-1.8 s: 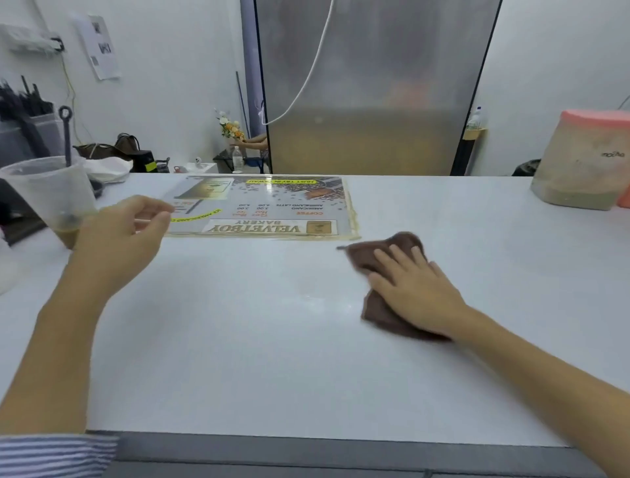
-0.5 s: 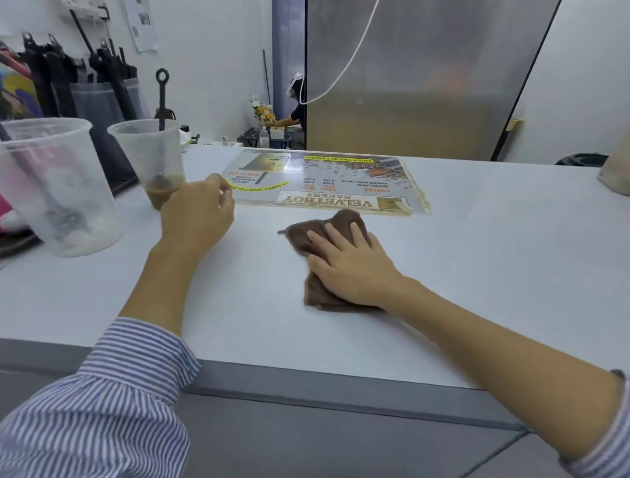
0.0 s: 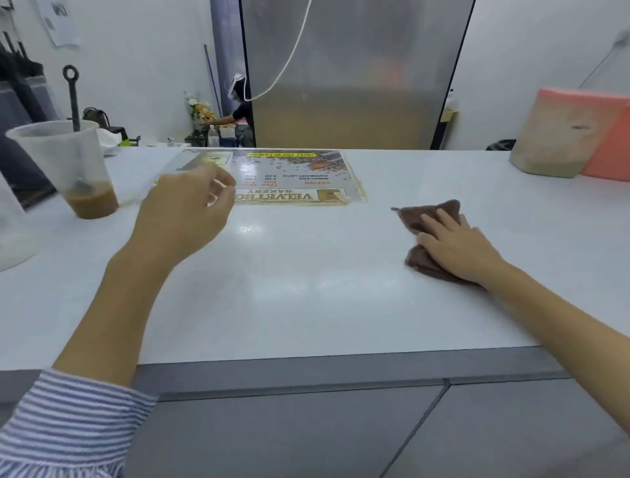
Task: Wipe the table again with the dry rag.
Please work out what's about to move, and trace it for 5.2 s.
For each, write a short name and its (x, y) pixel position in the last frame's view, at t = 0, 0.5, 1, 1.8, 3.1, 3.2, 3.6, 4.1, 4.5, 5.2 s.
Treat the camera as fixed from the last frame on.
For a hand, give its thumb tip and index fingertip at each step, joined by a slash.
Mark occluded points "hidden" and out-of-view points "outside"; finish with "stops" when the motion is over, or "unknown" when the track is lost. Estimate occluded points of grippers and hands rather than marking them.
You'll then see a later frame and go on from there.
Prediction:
brown rag: (435, 239) (507, 258) (389, 219) (368, 172) outside outside outside (592, 195) outside outside
left hand: (229, 183)/(235, 181) (346, 235)/(346, 223) (362, 252)/(357, 249) (369, 252)/(360, 239) (612, 245)/(610, 236) (602, 243)/(597, 233) (590, 242)/(571, 240) (611, 232)/(562, 246) (602, 235)/(555, 248) outside/(599, 247)
right hand: (419, 234)/(421, 219) (491, 239)/(492, 236) (369, 210)/(369, 194) (354, 170)/(352, 163) outside outside outside (582, 190)/(568, 182) outside outside

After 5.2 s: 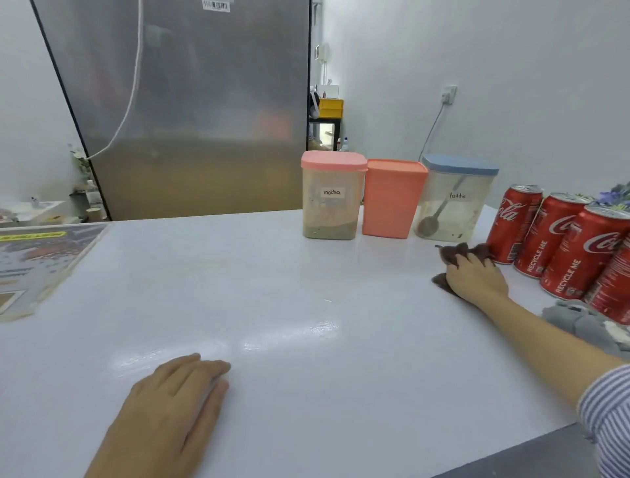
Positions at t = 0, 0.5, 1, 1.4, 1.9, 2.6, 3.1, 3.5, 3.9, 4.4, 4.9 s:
brown rag: (463, 268) (320, 284) (273, 314) (248, 374) (214, 325) (156, 263) (123, 263) (109, 277) (128, 238) (236, 227) (167, 241)
left hand: (217, 378)/(230, 370) (225, 377)/(240, 373) (193, 381)/(211, 368) (159, 367)/(176, 340) (82, 332)/(98, 315) (53, 261)/(61, 258) (49, 264)/(63, 250) (36, 267)/(59, 245) (55, 256)/(62, 247) (88, 237)/(102, 229) (71, 239)/(85, 236)
right hand: (455, 266)/(458, 264) (309, 281)/(304, 264) (261, 317)/(248, 295) (217, 396)/(210, 349) (175, 323)/(186, 295) (130, 260)/(132, 249) (95, 257)/(96, 251) (80, 266)/(85, 255) (100, 233)/(111, 235) (228, 223)/(233, 225) (152, 231)/(151, 235)

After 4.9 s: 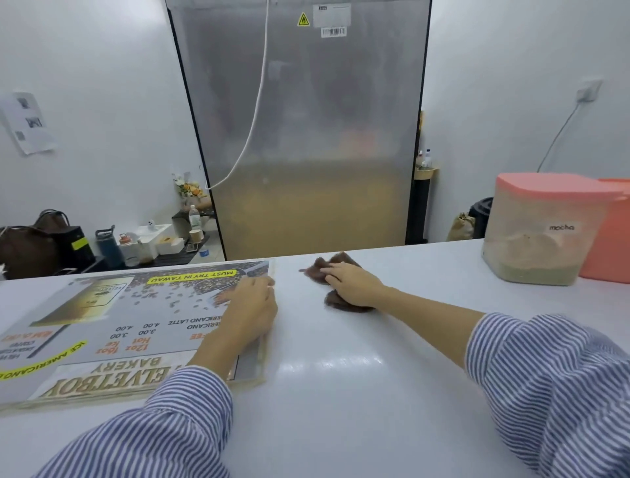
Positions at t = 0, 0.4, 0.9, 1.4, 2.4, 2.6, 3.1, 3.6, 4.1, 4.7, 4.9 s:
brown rag: (340, 281) (382, 291) (456, 296) (438, 266) (313, 449) (333, 377) outside outside outside (460, 441) (469, 387)
left hand: (267, 285)/(272, 279) (286, 288)/(289, 287) (353, 282)/(353, 285) (303, 284)/(301, 288) (228, 342)/(240, 336) (188, 377)/(210, 366) outside/(196, 455) outside (397, 393)/(403, 379) (353, 321)/(353, 316) (343, 312)/(345, 310)
right hand: (328, 271)/(320, 274) (366, 286)/(364, 285) (432, 283)/(436, 280) (424, 252)/(423, 259) (278, 439)/(246, 418) (308, 355)/(297, 337) outside/(386, 450) outside outside/(501, 433) (417, 448)/(377, 414) (440, 373)/(402, 359)

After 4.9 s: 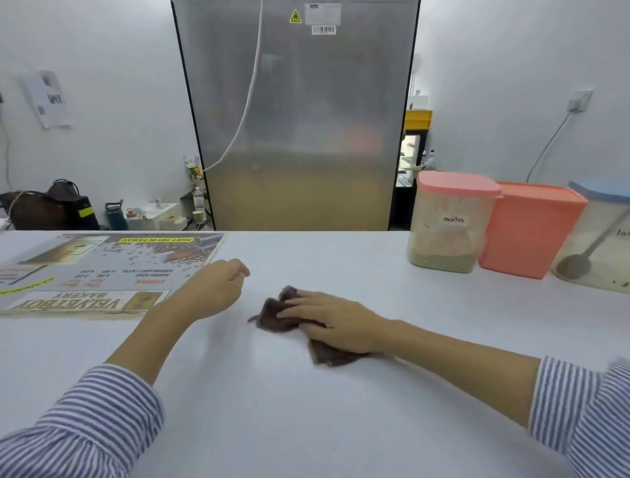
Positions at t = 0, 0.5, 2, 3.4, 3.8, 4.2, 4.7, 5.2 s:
brown rag: (310, 325) (208, 391) (72, 442) outside outside outside (355, 471) outside
left hand: (237, 266)/(248, 268) (176, 284)/(191, 286) outside (221, 472)/(234, 402) (129, 391)/(146, 352) outside/(50, 372) (201, 409)/(234, 382) (388, 409)/(403, 380)
right hand: (303, 319)/(279, 307) (183, 398)/(160, 377) (62, 406)/(94, 385) outside outside/(242, 454) outside/(42, 450) (334, 450)/(340, 389) (542, 446)/(523, 405)

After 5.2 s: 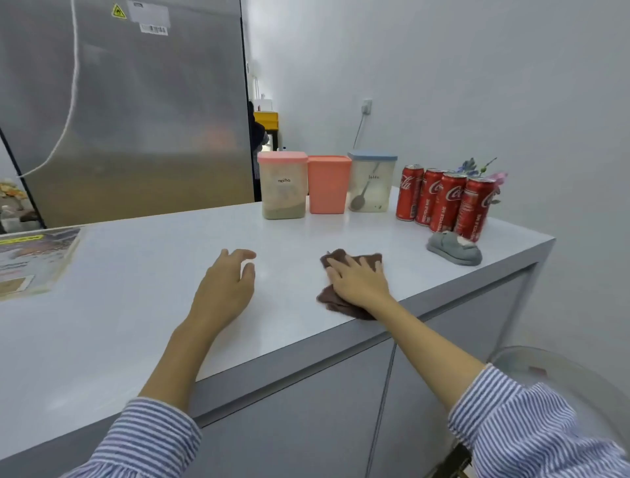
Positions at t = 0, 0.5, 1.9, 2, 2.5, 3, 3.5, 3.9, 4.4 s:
brown rag: (350, 284) (398, 262) (398, 287) (393, 287) (352, 296) (258, 323) (181, 358) (226, 344) (364, 256)
left hand: (249, 262)/(257, 252) (333, 240)/(337, 232) (312, 242)/(315, 232) (310, 246)/(313, 236) (262, 281)/(270, 269) (179, 305)/(193, 292) (63, 325)/(88, 306) (100, 316)/(123, 299) (257, 246)/(265, 237)
right hand: (332, 270)/(328, 262) (384, 247)/(379, 241) (407, 323)/(364, 265) (413, 325)/(371, 267) (345, 339)/(331, 278) (231, 316)/(226, 298) (135, 355)/(129, 331) (199, 332)/(189, 313) (347, 242)/(345, 244)

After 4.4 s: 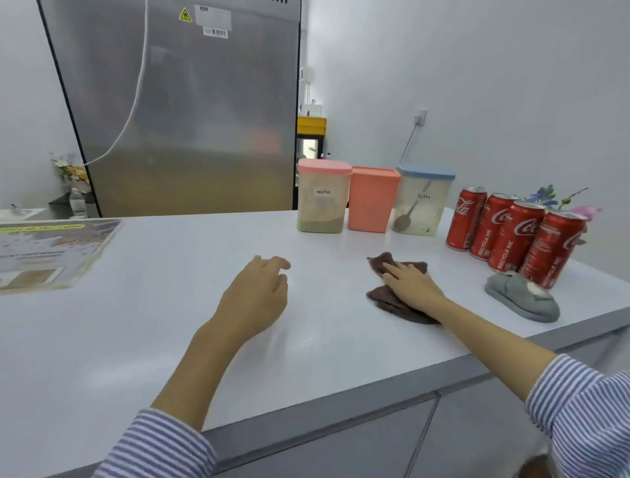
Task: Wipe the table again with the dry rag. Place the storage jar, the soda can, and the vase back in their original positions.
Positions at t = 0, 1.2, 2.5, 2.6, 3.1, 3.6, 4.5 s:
brown rag: (402, 288) (266, 224) (464, 292) (462, 293) (446, 261) stops
mocha jar with pink lid: (323, 196) (323, 196) (323, 196) (323, 196) (325, 195) (284, 168) (142, 192)
left hand: (279, 269)/(290, 257) (240, 281)/(249, 287) (352, 243)/(356, 234) (352, 235)/(355, 227) (319, 163)/(309, 155) (265, 132)/(265, 129) (135, 154)/(127, 156)
right hand: (384, 271)/(381, 271) (254, 218)/(257, 220) (442, 285)/(433, 272) (433, 279)/(427, 268) (346, 169)/(350, 159) (291, 148)/(297, 131) (144, 184)/(152, 154)

